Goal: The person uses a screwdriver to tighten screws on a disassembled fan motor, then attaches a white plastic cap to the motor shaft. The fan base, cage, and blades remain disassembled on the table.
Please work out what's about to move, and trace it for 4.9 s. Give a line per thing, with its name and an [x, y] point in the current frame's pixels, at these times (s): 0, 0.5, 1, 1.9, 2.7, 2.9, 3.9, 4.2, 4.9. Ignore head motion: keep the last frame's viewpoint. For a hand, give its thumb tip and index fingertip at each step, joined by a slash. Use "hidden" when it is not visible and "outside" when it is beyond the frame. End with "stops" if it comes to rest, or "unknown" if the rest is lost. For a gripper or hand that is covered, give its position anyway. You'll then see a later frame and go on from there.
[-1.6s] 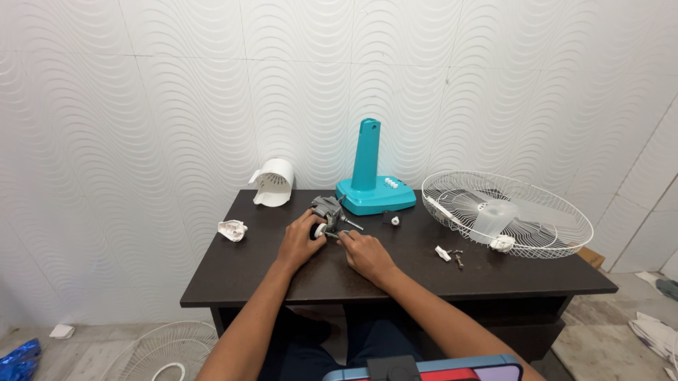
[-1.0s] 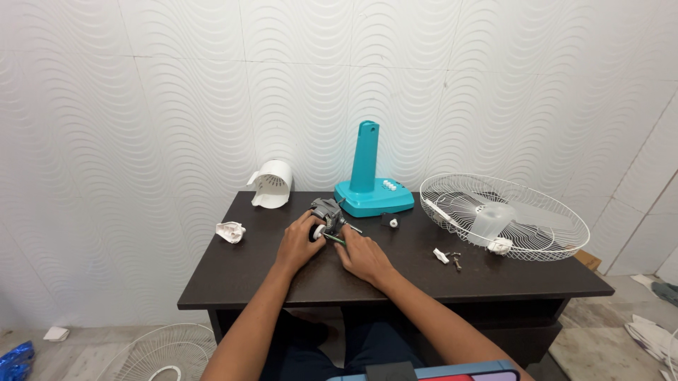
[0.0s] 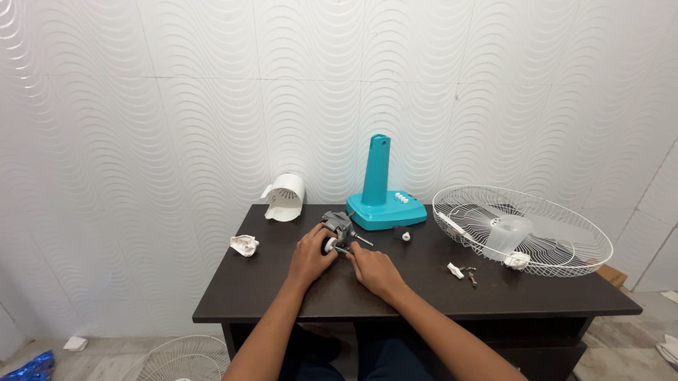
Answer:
grey metal fan motor: [337, 228] [337, 228] [336, 228] [327, 230] [327, 230] [327, 230] [326, 222] stops
green-handled screwdriver: [345, 252] [346, 252] [344, 250] [386, 238] [440, 171] [393, 190] [349, 230] [361, 231] [366, 230]
left hand: [335, 249]/[332, 237] [335, 248]/[332, 237] [335, 248]/[332, 237] [305, 220]/[300, 218] [185, 165]/[199, 157] [204, 170]/[219, 163] [329, 233]/[317, 217] [323, 234]/[313, 217] [326, 236]/[313, 221]
right hand: [348, 255]/[355, 253] [347, 260]/[353, 254] [344, 252]/[354, 253] [370, 229]/[375, 233] [436, 149]/[428, 158] [387, 171]/[383, 180] [339, 239]/[346, 237] [355, 239]/[358, 235] [360, 236]/[366, 231]

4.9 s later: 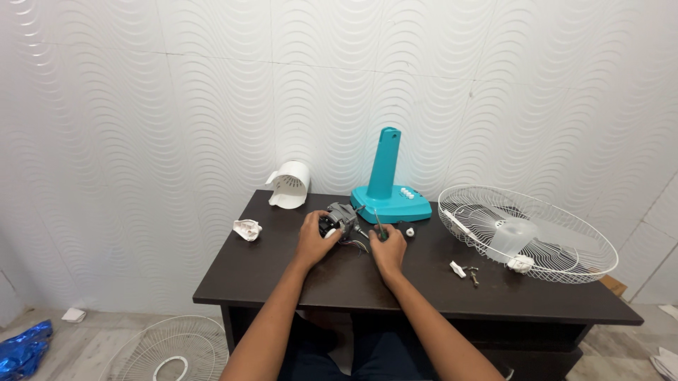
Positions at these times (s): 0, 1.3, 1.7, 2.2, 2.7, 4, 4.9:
grey metal fan motor: [338, 219] [339, 223] [339, 223] [340, 223] [342, 223] [345, 232] [347, 250]
green-handled screwdriver: [380, 228] [404, 219] [426, 230] [428, 240] [432, 255] stops
white plastic motor cover: [290, 184] [290, 184] [290, 184] [290, 184] [290, 184] [290, 184] [291, 199]
left hand: [339, 231]/[326, 215] [326, 223]/[323, 209] [326, 224]/[323, 209] [327, 224]/[322, 209] [335, 227]/[323, 214] [313, 219]/[310, 195] [309, 221]/[302, 189]
right hand: [373, 233]/[378, 229] [399, 223]/[406, 212] [419, 241]/[438, 228] [416, 248]/[437, 232] [353, 244]/[360, 232] [377, 242]/[372, 233] [377, 259]/[374, 254]

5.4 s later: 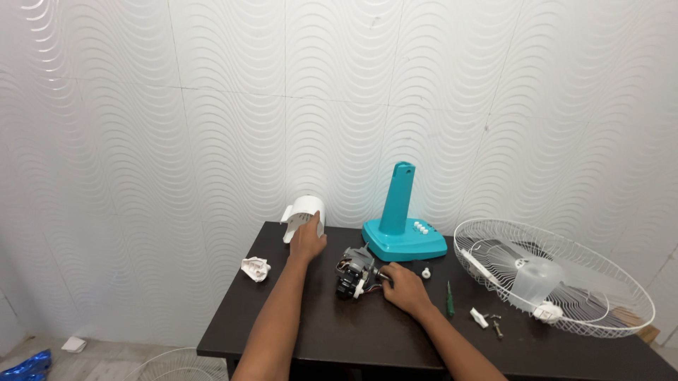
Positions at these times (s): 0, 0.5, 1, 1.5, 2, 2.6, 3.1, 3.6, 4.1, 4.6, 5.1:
grey metal fan motor: [355, 272] [356, 264] [355, 258] [366, 260] [368, 258] [372, 256] [374, 260] [381, 271] [383, 274] [384, 276] [386, 270]
white plastic motor cover: [305, 217] [322, 224] [323, 223] [323, 228] [327, 235] [321, 233] [325, 236] [322, 237] [324, 237] [325, 239] [331, 241]
left hand: [323, 238]/[316, 211] [325, 242]/[334, 234] [324, 244]/[327, 236] [332, 246]/[331, 233] [310, 242]/[311, 231] [306, 249]/[302, 224] [310, 243]/[305, 226] [311, 237]/[304, 227] [310, 239]/[305, 226] [313, 241]/[308, 226] [327, 250]/[320, 231]
right hand: [385, 282]/[381, 275] [384, 274]/[382, 266] [383, 270]/[383, 262] [377, 262]/[385, 241] [369, 273]/[375, 240] [372, 272]/[385, 238] [372, 274]/[389, 250] [383, 292]/[397, 263] [406, 296]/[390, 261] [394, 297]/[390, 264] [388, 288]/[398, 258]

